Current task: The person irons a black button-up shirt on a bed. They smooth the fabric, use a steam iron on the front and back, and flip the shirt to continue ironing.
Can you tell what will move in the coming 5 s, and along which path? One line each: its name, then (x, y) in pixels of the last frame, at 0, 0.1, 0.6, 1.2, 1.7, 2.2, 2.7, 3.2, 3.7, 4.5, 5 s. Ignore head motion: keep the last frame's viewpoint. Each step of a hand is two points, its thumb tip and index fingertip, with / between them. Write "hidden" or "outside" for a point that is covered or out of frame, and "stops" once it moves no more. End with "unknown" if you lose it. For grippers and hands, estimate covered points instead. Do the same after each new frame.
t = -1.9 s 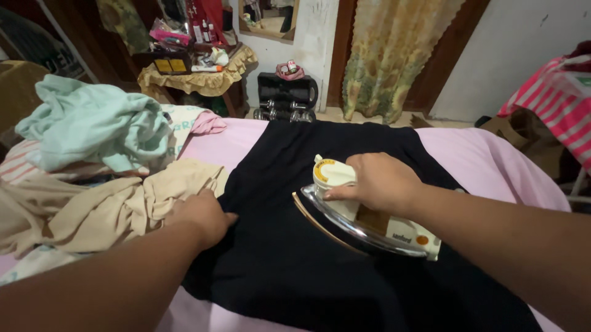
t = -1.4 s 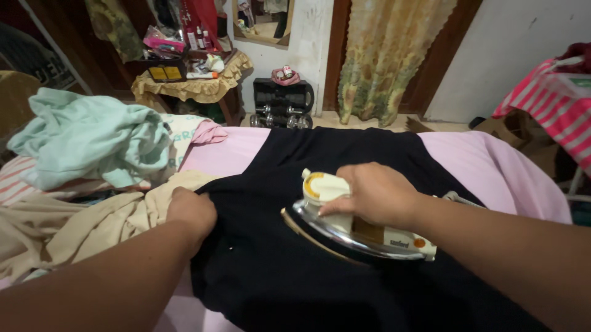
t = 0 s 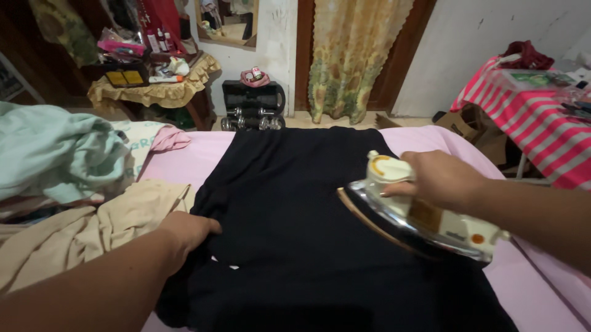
cream and chrome iron: (420, 214) (440, 212) (467, 206) (455, 207) (422, 205) (400, 212) (410, 216) (491, 215) (492, 193) (492, 175) (492, 175)
black shirt: (309, 235) (312, 234) (318, 232) (320, 233) (321, 235) (323, 236) (323, 233) (325, 232) (335, 234) (320, 234) (321, 236)
left hand: (222, 225)/(202, 232) (217, 218)/(201, 229) (242, 210)/(238, 234) (225, 210)/(213, 224) (224, 210)/(209, 221) (233, 206)/(221, 221) (253, 215)/(244, 228) (241, 209)/(227, 222) (241, 213)/(221, 228) (207, 207)/(186, 230) (205, 218)/(178, 234)
right hand: (384, 196)/(407, 175) (403, 193)/(425, 167) (427, 174)/(464, 165) (416, 184)/(438, 175) (382, 179)/(410, 168) (360, 202)/(379, 182) (368, 199)/(394, 178) (454, 174)/(491, 172) (456, 152)/(489, 134) (409, 211)/(431, 225) (494, 295)/(501, 276)

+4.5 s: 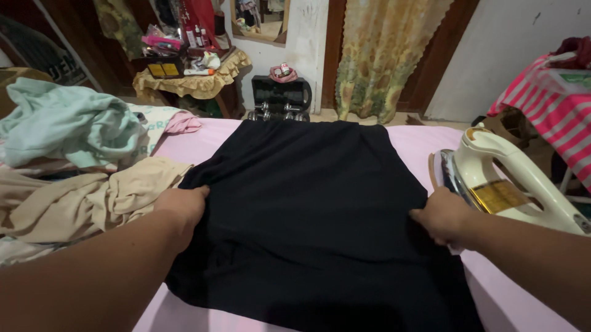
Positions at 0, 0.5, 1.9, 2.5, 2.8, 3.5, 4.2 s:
left hand: (206, 185)/(188, 205) (205, 195)/(181, 208) (249, 233)/(247, 207) (245, 212)/(242, 206) (244, 203)/(242, 203) (242, 205)/(240, 207) (243, 215)/(250, 199)
right hand: (411, 213)/(433, 232) (490, 313)/(502, 294) (430, 204)/(418, 190) (384, 204)/(384, 205) (397, 181)/(399, 191) (405, 179)/(410, 182) (378, 195)/(392, 166)

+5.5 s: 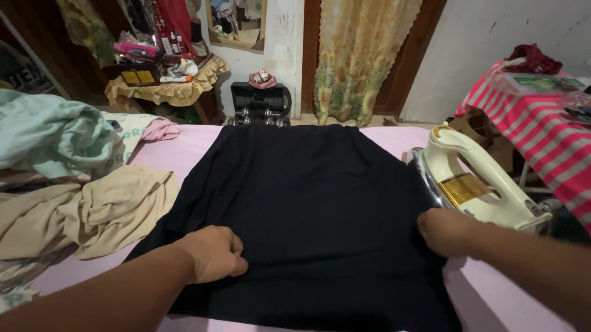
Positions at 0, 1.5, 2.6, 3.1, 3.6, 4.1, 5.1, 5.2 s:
cream and chrome iron: (469, 184) (487, 150) (380, 196) (323, 216) (303, 218) (296, 210) (316, 209) (333, 208)
black shirt: (303, 229) (300, 230) (300, 230) (291, 235) (286, 236) (281, 231) (282, 223) (282, 223)
left hand: (240, 271)/(231, 276) (221, 244)/(224, 223) (205, 220)/(199, 196) (183, 216)/(170, 218) (156, 203)/(138, 202) (189, 202)/(159, 212) (237, 228)/(244, 192) (239, 231)/(242, 194)
right hand: (435, 237)/(433, 241) (456, 122)/(484, 126) (349, 160)/(373, 157) (287, 208)/(309, 197) (268, 211)/(286, 199) (256, 200)/(282, 188) (281, 176)/(314, 172) (303, 170)/(337, 169)

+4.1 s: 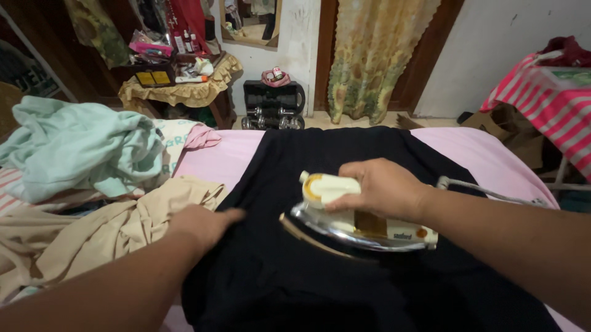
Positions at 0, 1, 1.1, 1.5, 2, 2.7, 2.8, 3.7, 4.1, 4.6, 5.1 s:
cream and chrome iron: (362, 219) (380, 217) (396, 215) (468, 209) (457, 209) (446, 206) (448, 206) (451, 229) (435, 210) (409, 215) (400, 218)
left hand: (237, 213)/(205, 224) (290, 237)/(290, 200) (292, 241)/(288, 202) (294, 245)/(277, 196) (295, 249)/(272, 190) (294, 251)/(271, 190) (293, 253)/(271, 191) (290, 266)/(263, 197) (289, 267)/(263, 198) (290, 264)/(263, 195) (288, 262)/(274, 196)
right hand: (323, 212)/(342, 197) (343, 185)/(373, 178) (364, 178)/(395, 174) (434, 162)/(474, 172) (424, 172)/(450, 166) (413, 165)/(442, 168) (414, 164)/(442, 170) (417, 213)/(422, 210) (398, 181)/(418, 172) (373, 195)/(390, 191) (360, 202)/(378, 193)

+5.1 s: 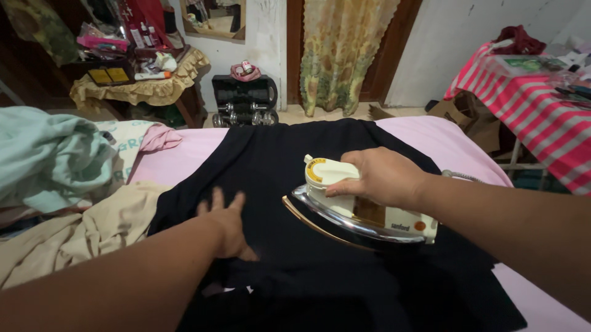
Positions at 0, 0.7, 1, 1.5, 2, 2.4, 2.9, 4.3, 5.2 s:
cream and chrome iron: (364, 208) (426, 206) (449, 185) (447, 182) (426, 179) (423, 185) (410, 179) (416, 203) (443, 192)
left hand: (257, 261)/(240, 193) (276, 263)/(234, 202) (277, 258)/(231, 202) (273, 261)/(228, 202) stops
right hand: (323, 195)/(343, 184) (393, 167)/(427, 159) (421, 142)/(457, 148) (412, 153)/(428, 150) (394, 143)/(416, 142) (388, 165)/(399, 162) (376, 148)/(392, 145) (377, 188)/(383, 181) (406, 177)/(405, 169)

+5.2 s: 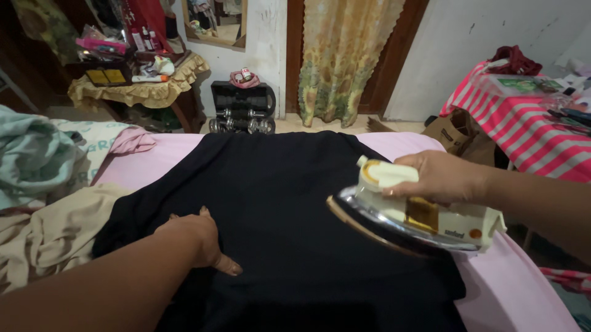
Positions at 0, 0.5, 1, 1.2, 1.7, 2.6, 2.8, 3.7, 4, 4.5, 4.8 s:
cream and chrome iron: (416, 212) (384, 208) (382, 209) (379, 207) (398, 207) (415, 219) (412, 222) (377, 217) (353, 215) (340, 213) (374, 213)
left hand: (238, 276)/(203, 208) (239, 277)/(203, 209) (241, 276)/(205, 210) (242, 277)/(206, 210) (241, 279)/(203, 215) (231, 305)/(192, 241) (239, 287)/(203, 227) (221, 228)/(188, 203) (225, 242)/(185, 205) (264, 262)/(238, 215) (261, 278)/(241, 212)
right hand: (378, 194)/(381, 185) (347, 178)/(372, 177) (344, 190)/(355, 185) (344, 177)/(369, 171) (362, 165)/(397, 172) (377, 179)/(404, 183) (373, 198)/(386, 192) (338, 200)/(349, 194) (314, 200)/(326, 191) (299, 195)/(322, 182) (336, 188)/(360, 176)

